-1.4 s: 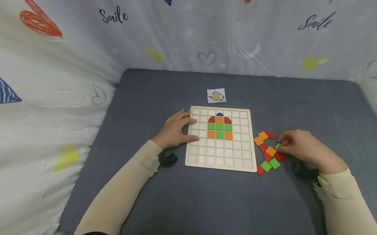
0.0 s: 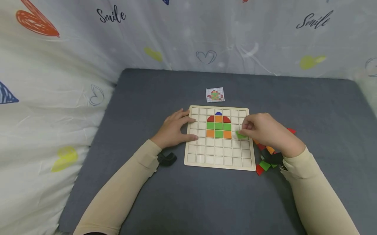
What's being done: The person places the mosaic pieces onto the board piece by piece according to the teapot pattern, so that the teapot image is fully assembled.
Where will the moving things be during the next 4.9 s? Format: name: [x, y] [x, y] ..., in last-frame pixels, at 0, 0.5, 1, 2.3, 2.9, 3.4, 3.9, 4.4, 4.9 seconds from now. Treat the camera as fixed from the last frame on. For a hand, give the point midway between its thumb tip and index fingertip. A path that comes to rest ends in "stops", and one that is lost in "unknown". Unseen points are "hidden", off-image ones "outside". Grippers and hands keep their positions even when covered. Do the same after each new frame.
green square tile: [240, 134] [228, 141] stops
orange square tile: [270, 149] [270, 149] [270, 149] [270, 149] [267, 149] [266, 150] [265, 150] [261, 142] [243, 142]
right hand: [241, 134] [229, 141] [230, 144] [244, 137] [267, 149] [267, 153] [264, 154] [261, 145] [241, 142]

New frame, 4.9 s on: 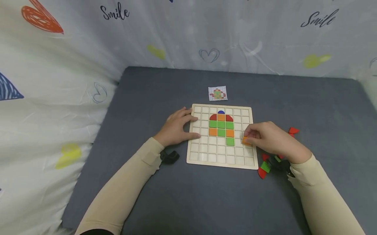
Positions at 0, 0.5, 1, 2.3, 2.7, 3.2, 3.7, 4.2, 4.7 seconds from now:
orange square tile: [246, 140] [229, 135] [221, 140] stops
green square tile: [266, 167] [266, 167] [266, 167] [266, 167] [266, 167] [265, 167] [263, 165] [262, 154] [262, 153]
right hand: [244, 141] [228, 137] [220, 141] [231, 140] [250, 147] [264, 166] [261, 168] [260, 158] [263, 157]

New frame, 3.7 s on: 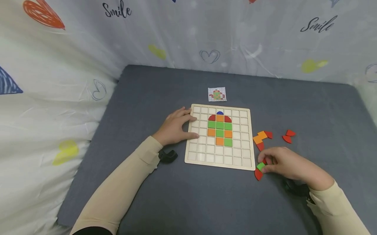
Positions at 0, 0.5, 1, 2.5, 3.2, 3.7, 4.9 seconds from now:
green square tile: [260, 166] [260, 155] [260, 154] [214, 140] [210, 140] stops
right hand: [259, 170] [258, 159] [260, 158] [213, 139] [209, 140] [214, 137] [254, 139]

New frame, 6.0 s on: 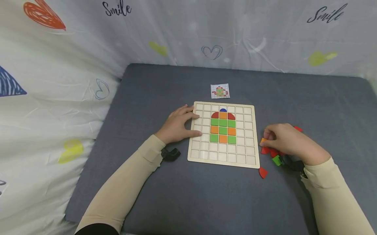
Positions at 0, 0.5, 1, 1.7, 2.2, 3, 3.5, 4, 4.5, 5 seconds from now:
orange square tile: [263, 142] [261, 140] [250, 142] [236, 145] [231, 148] stops
right hand: [262, 144] [259, 143] [249, 146] [235, 148] [231, 149] [229, 148] [236, 144] [262, 150] [275, 163] [282, 165]

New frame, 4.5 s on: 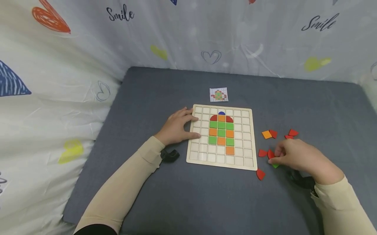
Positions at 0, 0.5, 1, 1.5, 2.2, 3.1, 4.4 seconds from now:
green square tile: [275, 164] [275, 165] [266, 153] [245, 145] [224, 149] [222, 150] [220, 150]
right hand: [272, 165] [278, 166] [272, 156] [248, 149] [224, 150] [220, 152] [254, 132]

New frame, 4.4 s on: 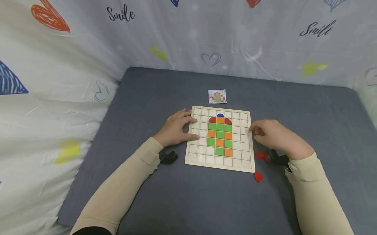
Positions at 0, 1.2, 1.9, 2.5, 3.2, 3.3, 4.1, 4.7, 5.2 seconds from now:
orange square tile: hidden [259, 134] [225, 134] [210, 148] stops
right hand: [252, 134] [257, 136] [226, 137] [208, 150] [206, 150] [207, 150] [235, 136] [266, 134] [266, 135]

